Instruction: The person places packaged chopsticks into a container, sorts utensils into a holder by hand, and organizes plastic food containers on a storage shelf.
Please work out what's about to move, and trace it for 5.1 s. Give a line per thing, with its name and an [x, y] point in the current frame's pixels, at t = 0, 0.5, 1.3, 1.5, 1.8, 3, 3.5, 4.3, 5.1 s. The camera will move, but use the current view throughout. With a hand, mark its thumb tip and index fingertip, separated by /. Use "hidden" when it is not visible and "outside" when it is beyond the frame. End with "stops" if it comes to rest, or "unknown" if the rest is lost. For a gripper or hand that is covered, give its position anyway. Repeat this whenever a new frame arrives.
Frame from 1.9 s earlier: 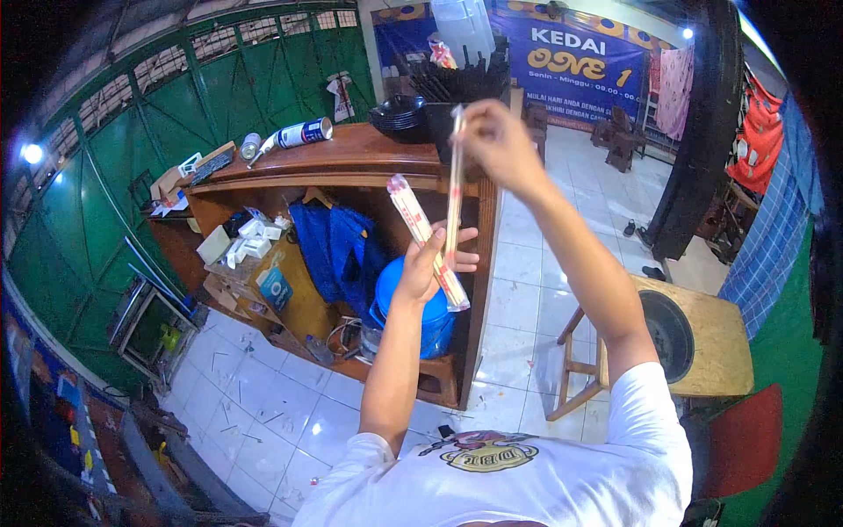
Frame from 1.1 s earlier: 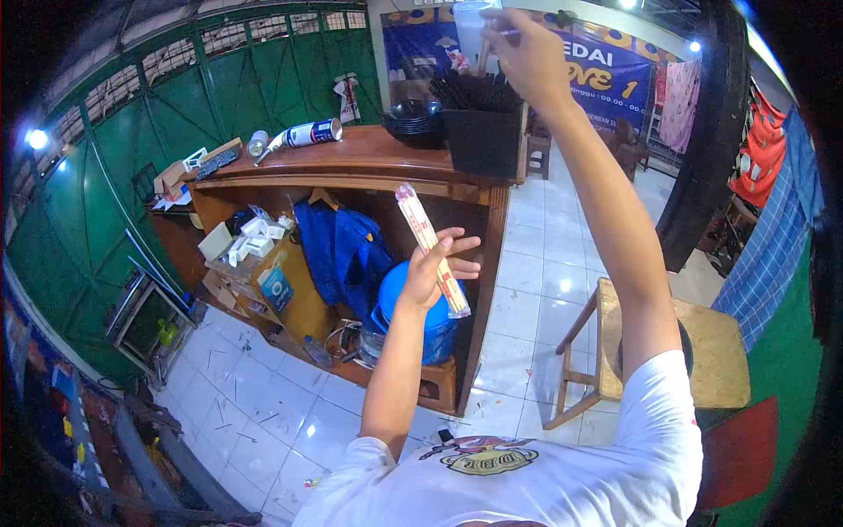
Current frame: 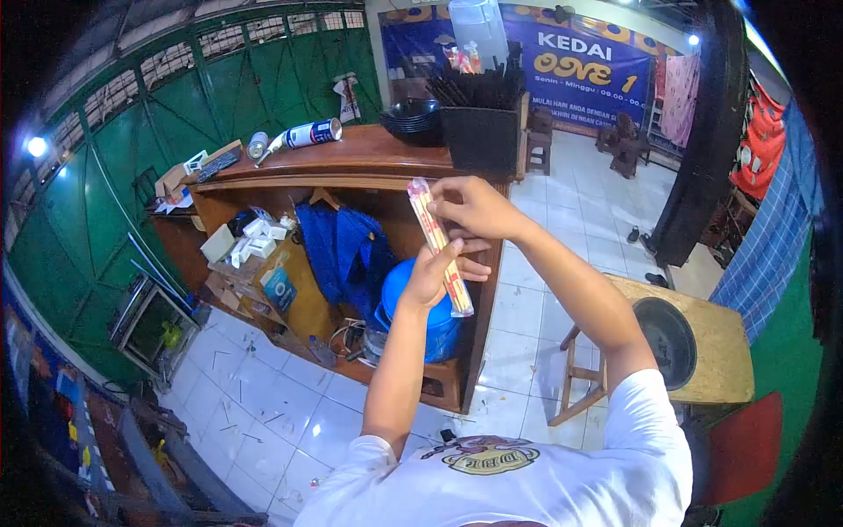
wrapped chopstick pair: hidden [448, 239] [494, 171] [551, 60] [508, 34] hidden hidden hidden hidden
wrapped chopstick pair: hidden hidden hidden hidden hidden [449, 243] [461, 210] [550, 24] [475, 47]
right hand: [432, 208]/[433, 203] [436, 206]/[442, 200] [511, 111]/[513, 92] [610, 33]/[628, 14] outside [431, 203]/[434, 190] [462, 157]/[461, 155] [625, 6]/outside [482, 31]/[483, 20]

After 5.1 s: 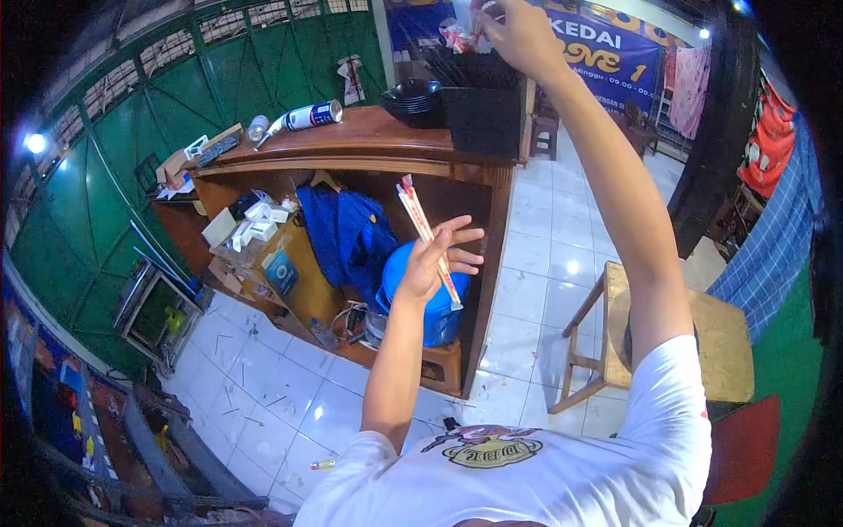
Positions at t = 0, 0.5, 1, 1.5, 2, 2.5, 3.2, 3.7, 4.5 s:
bundle of wrapped chopsticks: [432, 241] [431, 243] [432, 246] [434, 248] [438, 248] [444, 250] [433, 253] [431, 251] [443, 263]
wrapped chopstick pair with red label: hidden hidden [432, 239] [445, 243] [494, 157] [520, 8] [479, 33] hidden hidden
right hand: [483, 11]/outside [462, 32]/[465, 18] [418, 195]/[416, 183] [444, 194]/[442, 190] [528, 96]/[521, 88] outside [476, 13]/[480, 9] [453, 91]/[458, 73] [431, 238]/[424, 212]

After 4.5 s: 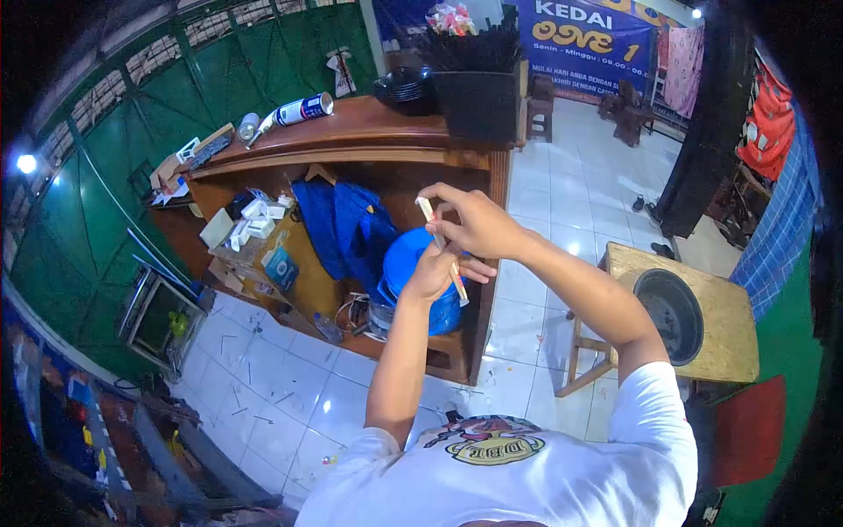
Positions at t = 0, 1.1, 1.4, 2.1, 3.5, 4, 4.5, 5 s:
bundle of wrapped chopsticks: [444, 250] outside [485, 11] hidden hidden hidden hidden hidden
left hand: [456, 235]/[468, 219] [457, 232]/[480, 216] [453, 235]/[476, 219] [431, 243]/[451, 228] [443, 456]/[437, 449] [396, 466]/[393, 461] [305, 452]/[306, 446] [260, 403]/[263, 399]
right hand: [430, 226]/[421, 199] outside outside [437, 33]/[456, 17] [469, 425]/[469, 419] [419, 435]/[420, 431] [328, 412]/[330, 408] [281, 366]/[283, 364]

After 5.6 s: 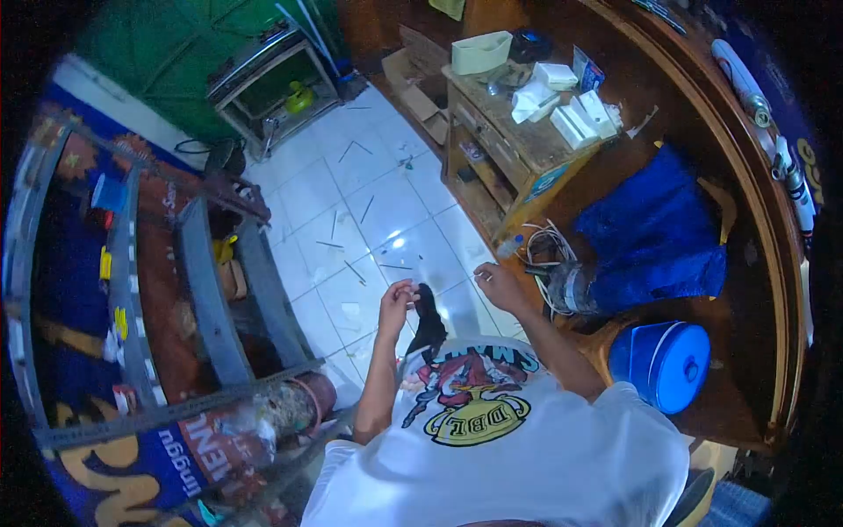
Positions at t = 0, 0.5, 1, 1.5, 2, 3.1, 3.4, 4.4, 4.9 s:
metal spoon: hidden hidden [499, 82] [499, 82] [499, 82] [471, 28] [473, 36] [477, 33] [477, 27]
left hand: [406, 288]/[411, 282] [398, 182]/[406, 180] [445, 105]/[452, 103] [462, 88]/[475, 76] [460, 60]/[473, 63] [466, 32]/[473, 33] [468, 41]/[474, 41] [470, 40]/[477, 33] [466, 24]/[471, 21]
right hand: [477, 279]/[477, 274] [457, 192]/[459, 190] [481, 113]/[484, 110] [477, 83]/[486, 83] [498, 72]/[504, 68] [466, 14]/[465, 5] [466, 27]/[468, 20] [484, 41]/[487, 23] [492, 78]/[503, 77]

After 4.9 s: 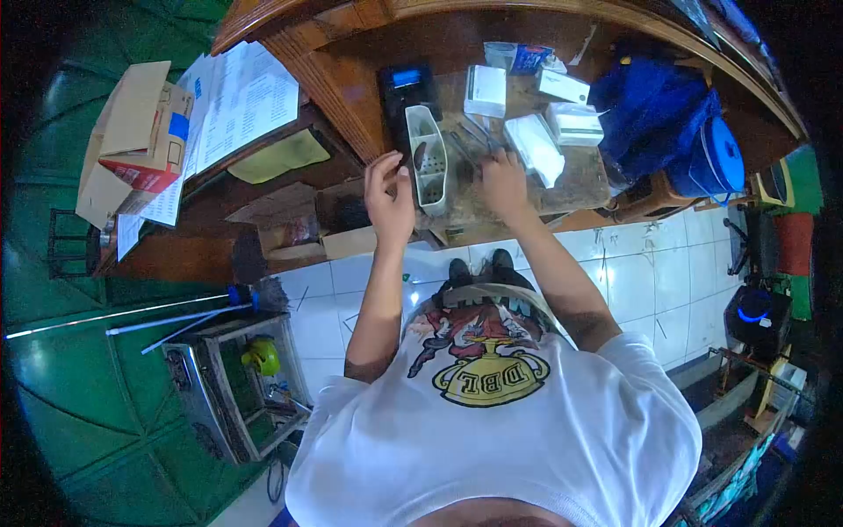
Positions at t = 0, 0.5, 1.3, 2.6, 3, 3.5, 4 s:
metal spoon: [469, 153] [476, 154] [488, 155] [418, 162] [415, 165] [428, 160] [428, 160]
left hand: [404, 167]/[398, 155] [477, 149]/[481, 142] [469, 156]/[478, 150] [412, 180]/[405, 173] [410, 184]/[405, 180] [502, 162]/[504, 145] [486, 170]/[491, 161]
right hand: [480, 178]/[484, 163] [486, 179]/[489, 163] [489, 166]/[496, 157] [412, 177]/[420, 157] [423, 173]/[425, 149] [509, 162]/[507, 154] [502, 174]/[505, 166]

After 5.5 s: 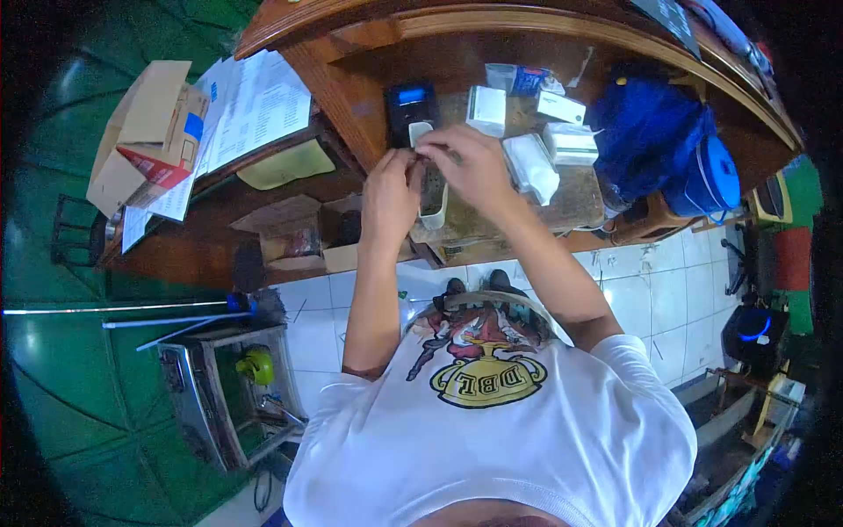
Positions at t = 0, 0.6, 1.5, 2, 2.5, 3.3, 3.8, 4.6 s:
metal spoon: [421, 157] [413, 176] [429, 171] [429, 171] [429, 171] hidden hidden hidden
metal spoon: hidden hidden [489, 184] [495, 189] [493, 176] [423, 164] [426, 178] [433, 177]
left hand: [417, 164]/[414, 156] [412, 190]/[407, 187] [482, 198]/[476, 184] [481, 203]/[485, 180] [485, 189]/[488, 176] [417, 179]/[411, 174] [421, 186]/[413, 172] [485, 189]/[489, 170]
right hand: [425, 150]/[426, 140] [412, 170]/[400, 160] [501, 173]/[497, 162] [504, 200]/[502, 192] [502, 184]/[503, 172] [427, 162]/[422, 149] [431, 180]/[426, 165] [498, 203]/[499, 198]

